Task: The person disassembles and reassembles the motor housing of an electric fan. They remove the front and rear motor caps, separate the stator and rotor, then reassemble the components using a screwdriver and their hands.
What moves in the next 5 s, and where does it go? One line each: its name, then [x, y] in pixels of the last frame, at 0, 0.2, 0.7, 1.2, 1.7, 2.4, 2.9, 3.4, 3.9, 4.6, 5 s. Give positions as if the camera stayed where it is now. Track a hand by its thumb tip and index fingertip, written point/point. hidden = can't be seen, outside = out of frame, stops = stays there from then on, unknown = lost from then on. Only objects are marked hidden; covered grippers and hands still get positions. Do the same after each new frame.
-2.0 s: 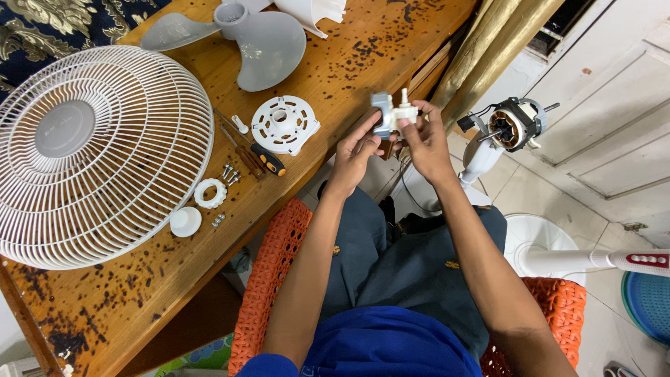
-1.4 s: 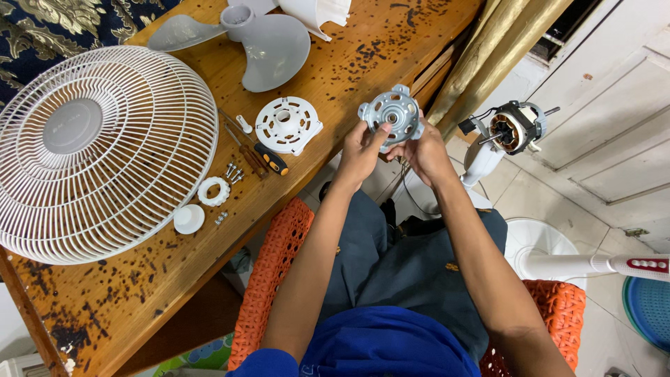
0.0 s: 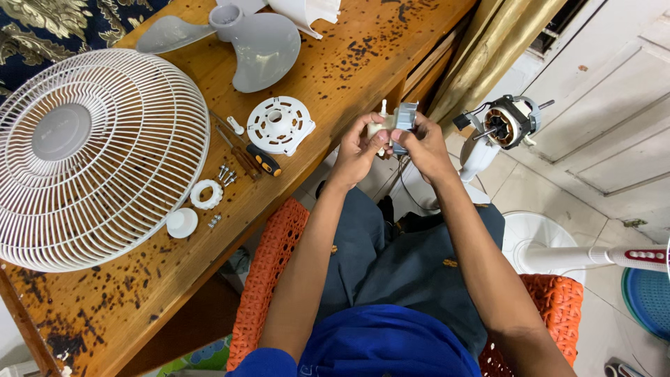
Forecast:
gray motor cap with white gearbox: [394, 129] [395, 130] [396, 111] [352, 100] [334, 87] [322, 85] [311, 87] stops
motor stator with copper windings: [506, 124] [506, 124] [506, 124] [506, 124] [506, 124] [506, 124] [492, 129] [498, 137] [494, 134] [503, 122] [499, 123]
gray metal motor cap: [529, 112] [529, 112] [529, 112] [529, 112] [529, 112] [529, 112] [508, 115] [519, 131] [518, 138] stops
metal rotor with shaft: [501, 126] [501, 126] [501, 126] [501, 126] [501, 126] [501, 126] [486, 131] [493, 139] hidden hidden hidden
left hand: [386, 134]/[387, 121] [390, 137]/[387, 123] [368, 122]/[355, 98] [347, 99]/[335, 87] [304, 95]/[298, 83] [300, 105]/[297, 90] [457, 143]/[458, 123] [460, 156]/[476, 139] [459, 133]/[478, 123] [483, 125]/[484, 118] [490, 129]/[486, 120]
right hand: [397, 133]/[392, 124] [398, 134]/[394, 123] [419, 97]/[396, 105] [384, 81]/[367, 82] [317, 97]/[339, 71] [322, 97]/[348, 68] [522, 103]/[522, 99] [527, 134]/[523, 127] [515, 138]/[525, 138] [490, 152]/[539, 125] [499, 156]/[530, 128]

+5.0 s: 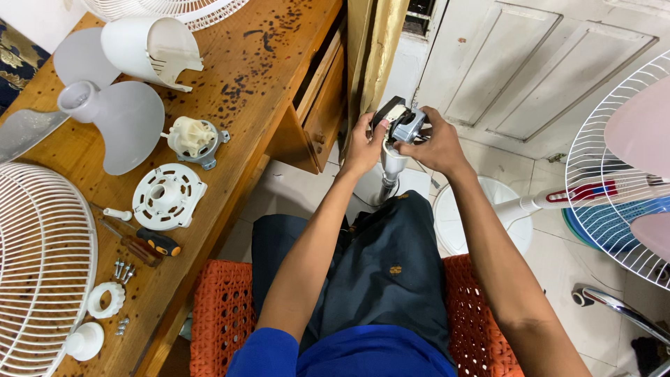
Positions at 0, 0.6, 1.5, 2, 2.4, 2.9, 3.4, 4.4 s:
motor stator with copper windings: [389, 116] [390, 119] [388, 126] [384, 130] [389, 137] [382, 139] [361, 152] [356, 170]
metal rotor with shaft: hidden [402, 125] [404, 128] [400, 130] [405, 134] [398, 133] [391, 137] [400, 145]
left hand: [385, 123]/[380, 115] [389, 128]/[380, 122] [391, 138]/[379, 131] [391, 140]/[373, 134] [407, 158]/[386, 108] [400, 157]/[373, 118] [384, 161]/[354, 135] [367, 175]/[346, 147]
right hand: [398, 148]/[417, 112] [405, 150]/[421, 109] [417, 155]/[421, 110] [413, 156]/[415, 108] [419, 155]/[415, 101] [418, 148]/[408, 106] [422, 139]/[413, 101] [419, 128]/[417, 111]

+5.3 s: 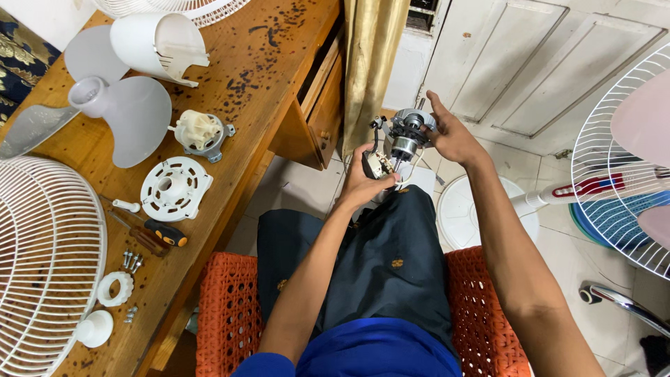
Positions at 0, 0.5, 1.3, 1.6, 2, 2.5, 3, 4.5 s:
motor stator with copper windings: [377, 164] [374, 163] [375, 167] [374, 171] [372, 173] [371, 173] [374, 172] [387, 142]
metal rotor with shaft: [404, 148] [402, 136] [416, 142] [418, 143] [424, 146] [423, 146] [431, 143] [426, 145]
left hand: [397, 177]/[373, 143] [384, 164]/[367, 145] [387, 167]/[369, 149] [387, 172]/[365, 152] [387, 173]/[363, 154] [386, 173]/[363, 155] [388, 173]/[367, 153] [406, 147]/[383, 129]
right hand: [423, 130]/[427, 89] [439, 124]/[440, 111] [417, 134]/[405, 140] [409, 134]/[420, 140] [409, 141]/[421, 143] [419, 140]/[422, 149] [414, 143]/[436, 143] [427, 138]/[423, 126]

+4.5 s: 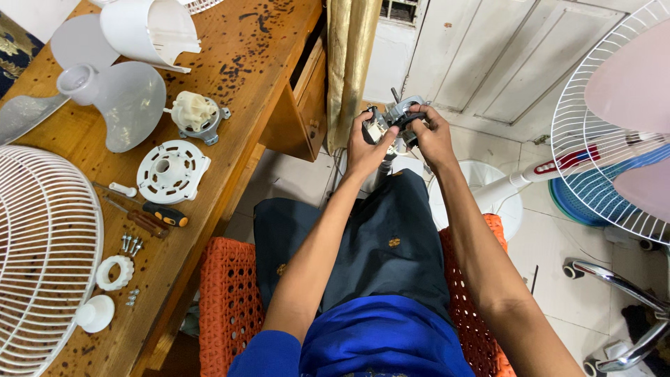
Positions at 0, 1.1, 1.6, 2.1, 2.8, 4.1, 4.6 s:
motor stator with copper windings: [376, 128] [381, 124] [381, 117] [383, 115] [359, 164] [347, 162] [369, 169]
gray metal motor cap: [407, 109] [410, 111] [410, 108] [412, 107] [404, 115] [398, 99] [398, 99]
metal rotor with shaft: [412, 130] [411, 131] [411, 130] [414, 128] [414, 138] [403, 120] [403, 120]
left hand: [394, 131]/[371, 115] [401, 117]/[388, 108] [400, 111]/[389, 103] [401, 111]/[390, 100] [362, 163]/[355, 143] [348, 155]/[337, 143] [355, 129]/[360, 129]
right hand: [414, 122]/[409, 111] [409, 127]/[413, 115] [401, 123]/[423, 110] [411, 117]/[418, 112] [409, 127]/[423, 123] [357, 162]/[356, 156] [383, 166]/[379, 156]

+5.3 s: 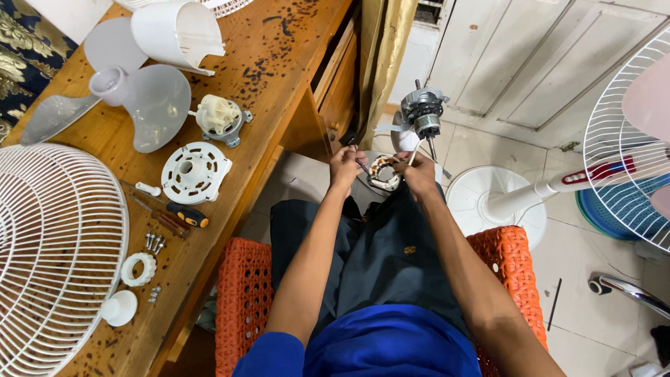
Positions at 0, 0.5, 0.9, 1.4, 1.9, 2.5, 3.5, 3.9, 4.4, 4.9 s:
motor stator with copper windings: [384, 173] [399, 161] [403, 162] [412, 164] [402, 164] stops
gray metal motor cap: [422, 105] [422, 105] [422, 105] [422, 105] [422, 105] [432, 109] [425, 112] [421, 113] [420, 113] [414, 118]
metal rotor with shaft: [427, 126] [427, 126] [427, 126] [427, 126] [427, 126] [441, 124] [440, 107] [442, 105] [441, 108] [435, 118]
left hand: [354, 147]/[359, 148] [374, 129]/[380, 133] [384, 130]/[387, 133] [390, 144]/[386, 134] [408, 110]/[405, 83] [435, 111]/[421, 104] [409, 129]/[408, 118] [407, 125]/[405, 119] [399, 118]/[400, 119] [389, 115]/[392, 115]
right hand: [396, 167]/[398, 157] [413, 157]/[412, 150] [415, 158]/[416, 149] [421, 159]/[420, 158] [446, 127]/[424, 135] [429, 130]/[445, 128] [446, 129]/[441, 89] [441, 127]/[445, 91] [437, 129]/[447, 95] [457, 121]/[449, 114]

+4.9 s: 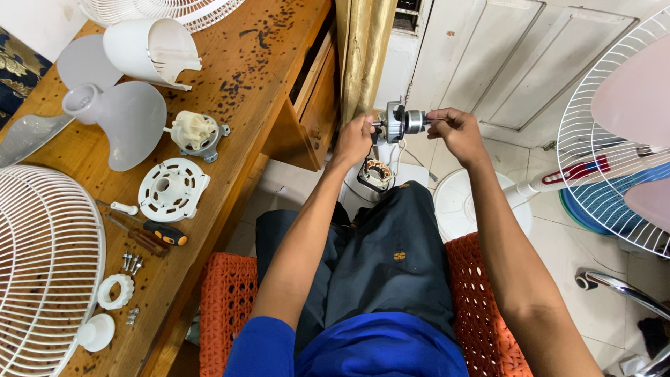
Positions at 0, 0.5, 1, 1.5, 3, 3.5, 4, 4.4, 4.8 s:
gray metal motor cap: [394, 121] [389, 113] [394, 109] stops
metal rotor with shaft: [414, 121] [404, 120] [399, 121] [402, 120] stops
left hand: [369, 119]/[372, 119] [394, 123]/[380, 101] [385, 107]/[384, 93] [386, 110]/[384, 98] stops
right hand: [435, 123]/[428, 117] [422, 123]/[415, 129] [405, 133]/[403, 140] [411, 132]/[409, 134] [430, 119]/[429, 123] [413, 129]/[425, 122] [415, 131]/[424, 124] [417, 128]/[416, 131] [429, 119]/[416, 144]

